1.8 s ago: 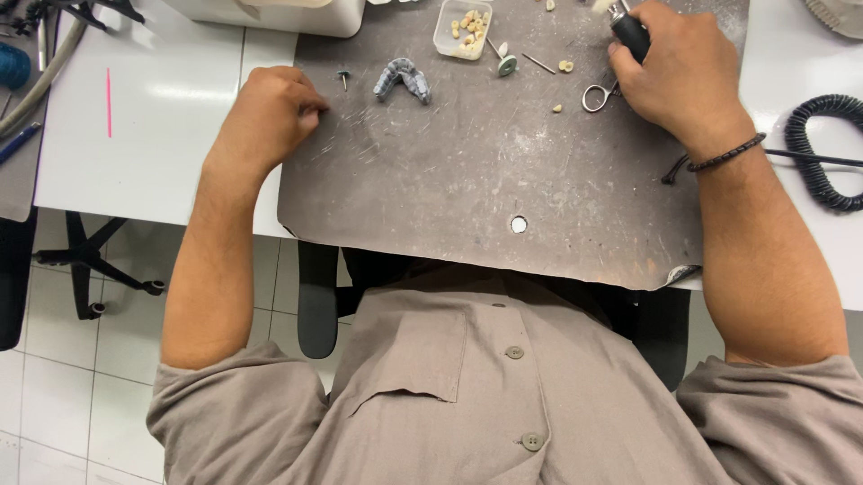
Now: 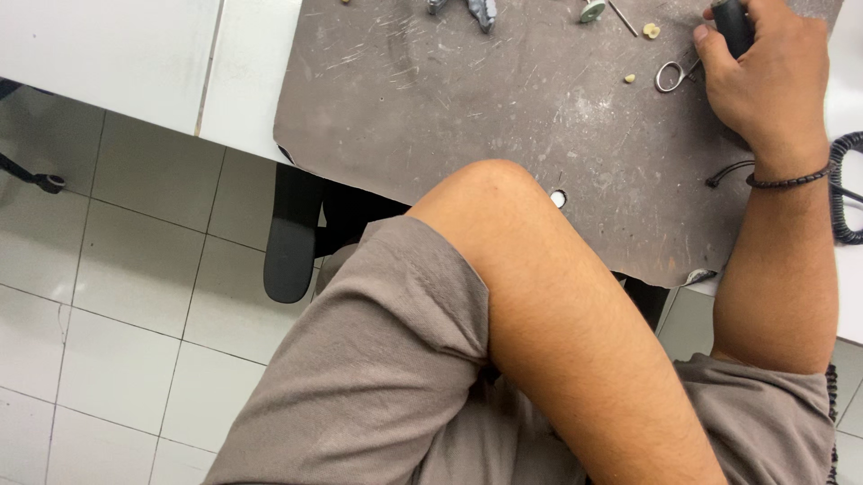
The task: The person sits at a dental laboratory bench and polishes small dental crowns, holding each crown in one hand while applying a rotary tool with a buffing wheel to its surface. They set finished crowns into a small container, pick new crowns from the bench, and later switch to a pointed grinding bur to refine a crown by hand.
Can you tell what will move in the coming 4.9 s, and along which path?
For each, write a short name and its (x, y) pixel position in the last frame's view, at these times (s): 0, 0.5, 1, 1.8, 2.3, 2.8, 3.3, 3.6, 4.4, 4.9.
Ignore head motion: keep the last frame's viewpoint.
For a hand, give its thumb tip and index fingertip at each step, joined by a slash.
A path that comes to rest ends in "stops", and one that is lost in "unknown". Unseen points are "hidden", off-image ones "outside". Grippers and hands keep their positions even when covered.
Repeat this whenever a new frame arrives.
black rotary handpiece: (732, 27) (738, 24) (732, 31) (715, 54) (705, 62) (701, 63) (697, 62) (693, 63) (688, 61) (671, 79)
white buffing wheel: hidden hidden hidden (697, 8) (686, 20) (683, 21) (678, 19) (673, 20) (666, 20) (646, 44)
right hand: (707, 31)/(710, 19) (716, 37)/(718, 19) (708, 40)/(713, 23) (691, 60)/(710, 50) (681, 65)/(703, 50) (676, 62)/(701, 57) (668, 61)/(697, 48) (666, 64)/(693, 52) (663, 60)/(690, 47) (629, 72)/(651, 74)

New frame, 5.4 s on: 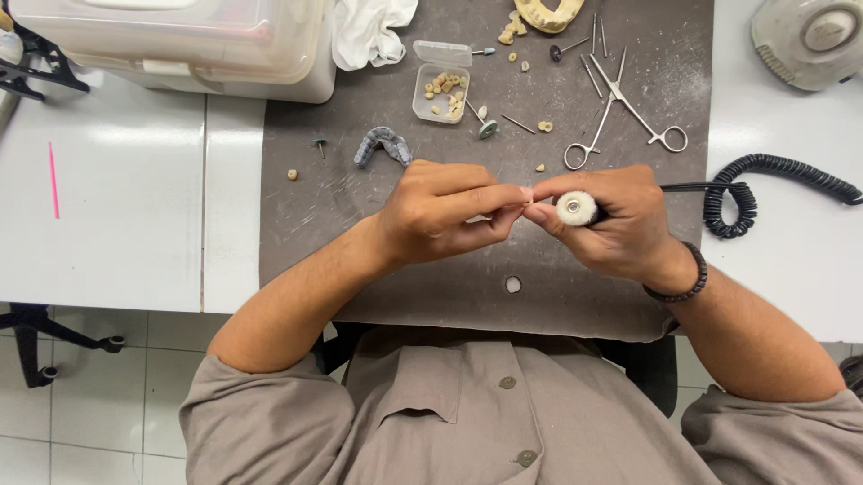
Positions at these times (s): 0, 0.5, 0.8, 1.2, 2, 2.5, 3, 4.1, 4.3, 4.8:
black rotary handpiece: (597, 212) (609, 218) (608, 222) (607, 228) (594, 236) (595, 232) (592, 230) (604, 226) (608, 227) (602, 247)
white buffing wheel: (576, 207) (587, 217) (584, 223) (585, 231) (589, 257) (589, 255) (582, 251) (601, 248) (606, 250) (599, 270)
small ivory dental crown: (529, 198) (533, 212) (530, 214) (526, 217) (535, 218) (541, 215) (536, 219) (541, 210) (540, 212) (538, 218)
left hand: (512, 203)/(523, 193) (518, 220)/(530, 200) (517, 219)/(526, 206) (515, 224)/(518, 210) (517, 226)/(533, 206) (519, 227)/(540, 202) (525, 228)/(538, 203) (532, 223)/(547, 200) (532, 227)/(543, 200) (531, 232)/(536, 209)
right hand: (528, 214)/(529, 196) (537, 226)/(538, 207) (536, 229)/(540, 211) (535, 230)/(538, 212) (538, 224)/(544, 204) (541, 221)/(546, 208) (538, 223)/(545, 208) (547, 213)/(549, 195) (548, 213)/(550, 194) (543, 225)/(545, 207)

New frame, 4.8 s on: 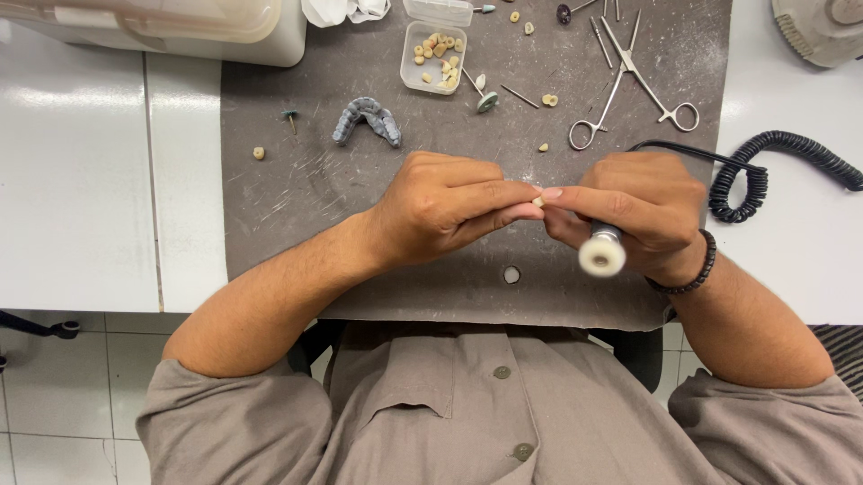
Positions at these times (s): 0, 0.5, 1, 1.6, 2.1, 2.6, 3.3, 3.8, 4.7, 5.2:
black rotary handpiece: (605, 233) (609, 234) (599, 215) (584, 209) (604, 196) (594, 200) (580, 211) (587, 206) (591, 200) (589, 199)
white buffing wheel: (601, 257) (606, 264) (588, 237) (563, 230) (589, 212) (577, 219) (559, 233) (568, 225) (576, 218) (574, 217)
small ivory dental crown: (538, 202) (542, 208) (531, 179) (517, 168) (524, 172) (531, 176) (520, 156) (520, 158) (530, 172) (529, 172)
left hand: (531, 217)/(538, 193) (532, 223)/(546, 197) (520, 192)/(529, 169) (509, 173)/(514, 157) (509, 185)/(543, 166) (515, 184)/(537, 160) (514, 168)/(525, 140) (515, 172)/(521, 147) (524, 186)/(525, 166) (522, 187)/(526, 164)
right hand: (542, 208)/(546, 190) (540, 212)/(554, 194) (544, 183)/(544, 168) (536, 187)/(529, 159) (541, 181)/(547, 168) (535, 179)/(544, 167) (532, 186)/(532, 156) (534, 178)/(537, 151) (537, 175)/(537, 160) (533, 179)/(538, 161)

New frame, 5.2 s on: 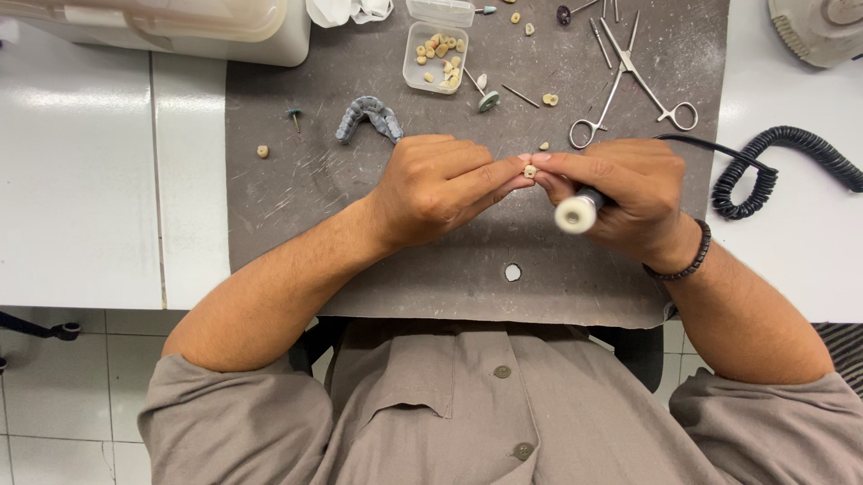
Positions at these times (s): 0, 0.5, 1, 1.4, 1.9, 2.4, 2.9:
black rotary handpiece: (589, 198) (590, 199) (584, 210) (567, 210) (574, 214) (588, 230) (581, 145)
white buffing wheel: (574, 216) (576, 216) (569, 228) (542, 226) (555, 232) (571, 257) (547, 127)
left hand: (523, 187)/(527, 163) (526, 190)/(523, 173) (516, 191)/(523, 180) (507, 179)/(510, 170) (508, 191)/(528, 166) (522, 193)/(539, 179) (498, 177)/(502, 152)
right hand: (534, 178)/(539, 161) (535, 182)/(537, 165) (534, 186)/(537, 168) (519, 188)/(524, 164) (525, 186)/(536, 166) (534, 195)/(545, 173) (558, 160)/(575, 95)

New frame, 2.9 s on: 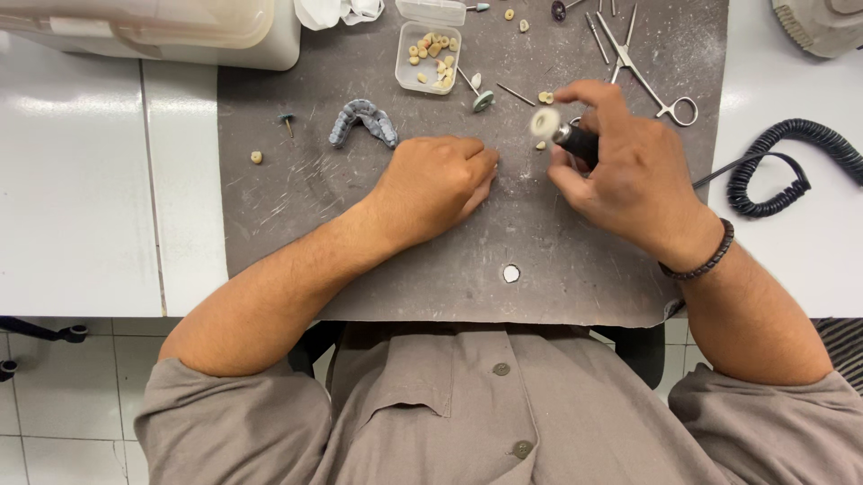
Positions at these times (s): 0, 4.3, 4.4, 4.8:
black rotary handpiece: (580, 141) (598, 85) (615, 67) (668, 75)
right hand: (556, 157)/(572, 91) (602, 36)/(585, 93) (628, 17)/(602, 76) outside/(647, 47)

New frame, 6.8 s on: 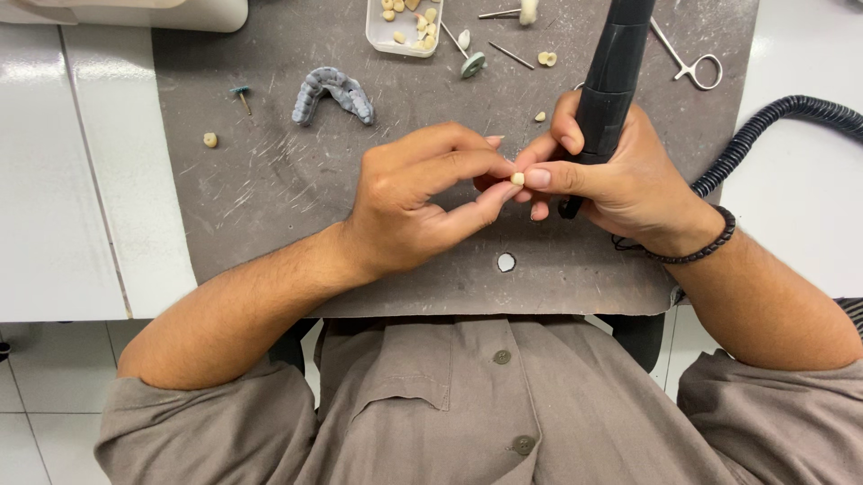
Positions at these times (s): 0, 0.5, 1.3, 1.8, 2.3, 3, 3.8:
black rotary handpiece: (608, 92) (606, 89) (578, 90) (593, 89) (618, 92) (608, 92) (603, 94)
right hand: (538, 169)/(572, 145) (539, 164)/(568, 142) (528, 167)/(553, 146) (538, 153)/(559, 146) (538, 164)/(574, 134) (534, 167)/(568, 137) (531, 170)/(565, 139)

